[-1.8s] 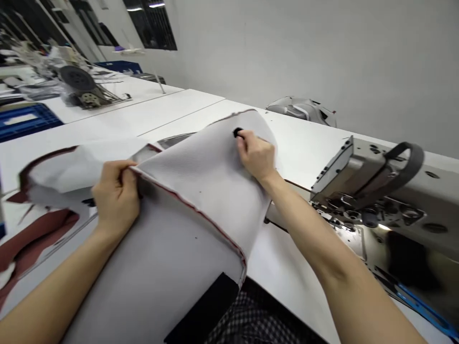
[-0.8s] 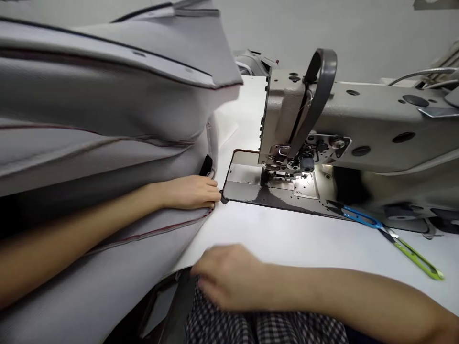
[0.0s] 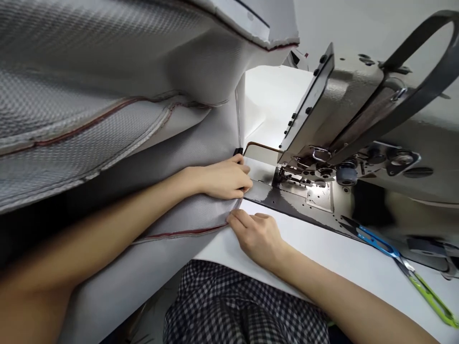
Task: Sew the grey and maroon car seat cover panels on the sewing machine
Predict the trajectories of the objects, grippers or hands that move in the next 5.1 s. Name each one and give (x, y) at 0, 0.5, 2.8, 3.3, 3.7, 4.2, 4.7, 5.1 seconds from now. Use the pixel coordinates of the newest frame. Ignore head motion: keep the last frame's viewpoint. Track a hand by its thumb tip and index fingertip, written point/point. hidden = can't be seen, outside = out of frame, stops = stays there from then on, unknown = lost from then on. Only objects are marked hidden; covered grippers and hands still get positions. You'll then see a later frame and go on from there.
grey and maroon car seat cover: (129, 139) (152, 135) (174, 190) (174, 138) (187, 124) (181, 124) (195, 127) (192, 127)
left hand: (244, 191)/(238, 193) (273, 170)/(271, 169) (274, 164)/(284, 161) (237, 189)/(229, 193) (276, 201)/(269, 191) (263, 201)/(271, 191) (266, 193)/(271, 192) (268, 195)/(271, 193)
right hand: (239, 222)/(231, 220) (278, 193)/(268, 192) (288, 190)/(277, 182) (276, 237)/(272, 232) (207, 237)/(200, 218) (287, 188)/(275, 178) (286, 191)/(278, 179) (286, 194)/(273, 186)

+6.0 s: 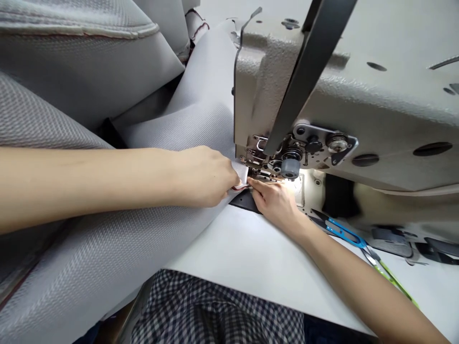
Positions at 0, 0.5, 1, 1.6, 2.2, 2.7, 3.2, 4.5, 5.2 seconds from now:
grey and maroon car seat cover: (122, 134) (101, 105) (102, 124) (84, 123) (129, 140) (120, 148) (114, 127) (153, 141) (134, 150)
left hand: (222, 191)/(229, 191) (194, 172)/(201, 172) (210, 250)/(218, 250) (191, 266)/(221, 226) (227, 240)/(229, 201) (237, 228)/(230, 199) (191, 229)/(164, 222) (203, 277)/(211, 272) (200, 271)/(227, 237)
right hand: (256, 190)/(246, 181) (199, 296)/(205, 233) (238, 256)/(225, 261) (251, 212)/(236, 201) (254, 209)/(238, 199) (255, 201)/(239, 190) (260, 206)/(248, 189) (246, 243)/(240, 246) (253, 206)/(240, 198)

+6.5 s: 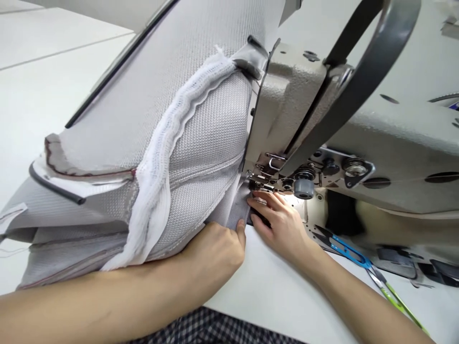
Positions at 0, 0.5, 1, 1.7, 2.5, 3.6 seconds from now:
grey and maroon car seat cover: (158, 148) (167, 144) (180, 134) (184, 129) (187, 123) (189, 105)
right hand: (257, 212)/(247, 203) (256, 214)/(246, 203) (255, 211)/(246, 198) (261, 206)/(246, 197) (264, 207)/(249, 201) (267, 208)/(251, 206)

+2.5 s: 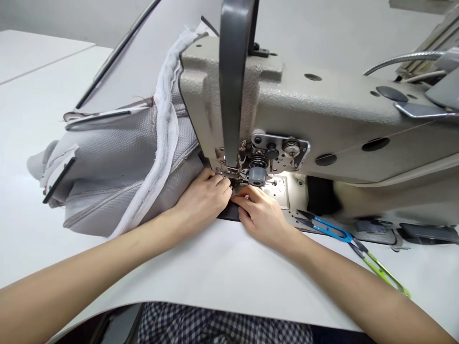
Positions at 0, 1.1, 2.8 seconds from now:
grey and maroon car seat cover: (140, 139) (138, 118) hidden
left hand: (220, 192)/(222, 197) (212, 184)/(204, 183) unknown

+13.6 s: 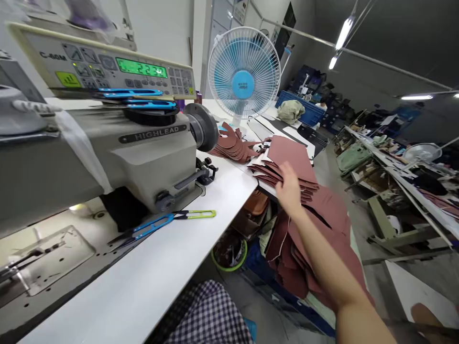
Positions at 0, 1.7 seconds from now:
black panel with grey strip: (305, 137) outside

